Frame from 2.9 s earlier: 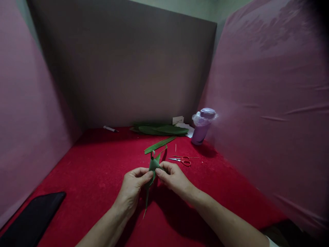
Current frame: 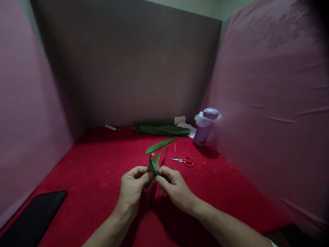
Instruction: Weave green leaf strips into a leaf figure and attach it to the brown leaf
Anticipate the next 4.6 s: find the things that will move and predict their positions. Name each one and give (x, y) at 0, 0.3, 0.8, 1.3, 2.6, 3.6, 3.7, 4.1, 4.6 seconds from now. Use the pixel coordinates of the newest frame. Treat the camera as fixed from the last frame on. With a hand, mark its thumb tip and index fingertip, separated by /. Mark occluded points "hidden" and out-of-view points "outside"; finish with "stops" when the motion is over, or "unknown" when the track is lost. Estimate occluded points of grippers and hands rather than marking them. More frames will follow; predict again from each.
right hand: (156, 177)/(156, 183) (155, 177)/(154, 183) (171, 157)/(169, 157) (168, 150)/(164, 151) (166, 160)/(164, 154) (159, 163)/(156, 149) (158, 165)/(156, 149) (158, 168)/(155, 157) (160, 159)/(157, 154)

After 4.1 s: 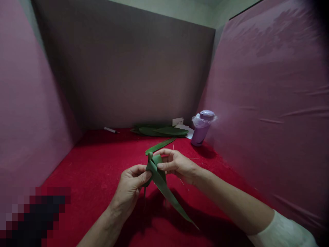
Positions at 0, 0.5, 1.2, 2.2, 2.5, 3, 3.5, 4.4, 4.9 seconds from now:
right hand: (158, 168)/(155, 157) (160, 159)/(157, 154) (155, 166)/(152, 157) (154, 164)/(153, 154) (157, 157)/(152, 153) (154, 163)/(152, 165) (156, 157)/(153, 162) (164, 155)/(159, 161) (163, 155)/(160, 161)

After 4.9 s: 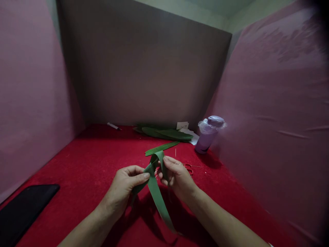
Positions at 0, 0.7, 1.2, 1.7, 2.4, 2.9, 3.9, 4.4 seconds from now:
woven green leaf figure: (152, 169) (152, 169) (152, 167) (151, 167) (151, 165) (148, 163) (153, 172) (154, 174)
left hand: (150, 174)/(148, 177) (151, 175)/(148, 177) (150, 172)/(150, 173) (148, 171)/(149, 169) (148, 171)/(149, 172) (147, 167)/(146, 165) (143, 180)/(155, 176) (145, 177)/(155, 176)
right hand: (164, 157)/(160, 163) (163, 159)/(158, 157) (164, 159)/(163, 161) (161, 163)/(162, 162) (166, 160)/(166, 155) (166, 161)/(164, 159) (154, 148)/(158, 151) (162, 148)/(157, 149)

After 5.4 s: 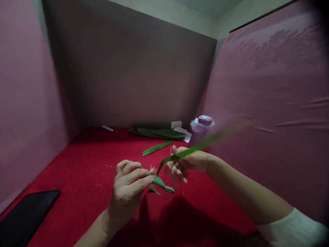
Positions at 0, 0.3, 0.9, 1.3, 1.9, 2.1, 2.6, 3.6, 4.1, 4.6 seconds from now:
woven green leaf figure: (157, 180) (157, 178) (152, 170) (150, 166) (149, 164) (148, 164) (146, 164) (147, 164) (148, 167) (146, 167)
left hand: (147, 179)/(156, 180) (147, 178)/(155, 180) (147, 174)/(148, 173) (144, 173)/(145, 170) (143, 171)/(143, 168) (142, 170)/(143, 168) (141, 169)/(140, 166) (143, 167)/(143, 164) (145, 168)/(146, 162) (145, 166)/(143, 167)
right hand: (171, 148)/(168, 173) (174, 176)/(174, 176) (164, 168)/(162, 165) (160, 165)/(160, 163) (155, 161)/(157, 162) (154, 161)/(156, 160) (154, 162)/(156, 159) (153, 163)/(151, 152) (151, 157)/(151, 152) (153, 157)/(150, 154)

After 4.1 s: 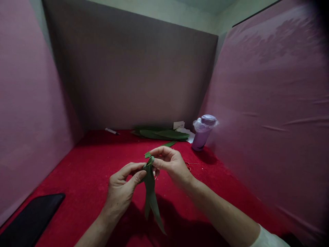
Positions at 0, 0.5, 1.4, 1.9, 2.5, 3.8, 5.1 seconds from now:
left hand: (146, 172)/(147, 166) (146, 170)/(144, 171) (147, 173)/(144, 173) (145, 171)/(145, 168) (147, 173)/(145, 173) (147, 172)/(146, 169) (142, 166)/(145, 158)
right hand: (152, 161)/(152, 155) (153, 160)/(151, 157) (155, 167)/(151, 166) (153, 168)/(153, 163) (151, 165)/(148, 159) (150, 166)/(148, 168) (149, 167)/(148, 174)

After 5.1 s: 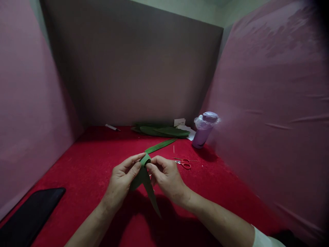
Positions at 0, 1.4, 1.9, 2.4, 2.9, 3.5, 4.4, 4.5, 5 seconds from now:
left hand: (142, 162)/(145, 154) (141, 162)/(138, 153) (139, 166)/(138, 159) (144, 166)/(143, 158) (140, 162)/(135, 152) (140, 163)/(135, 152) (143, 164)/(140, 158) (143, 164)/(142, 159) (144, 166)/(142, 164)
right hand: (149, 163)/(147, 171) (139, 173)/(146, 175) (142, 178)/(147, 180) (146, 170)/(150, 176) (144, 170)/(145, 174) (148, 169)/(150, 178) (148, 172)/(154, 182) (149, 171)/(153, 181) (152, 170)/(158, 183)

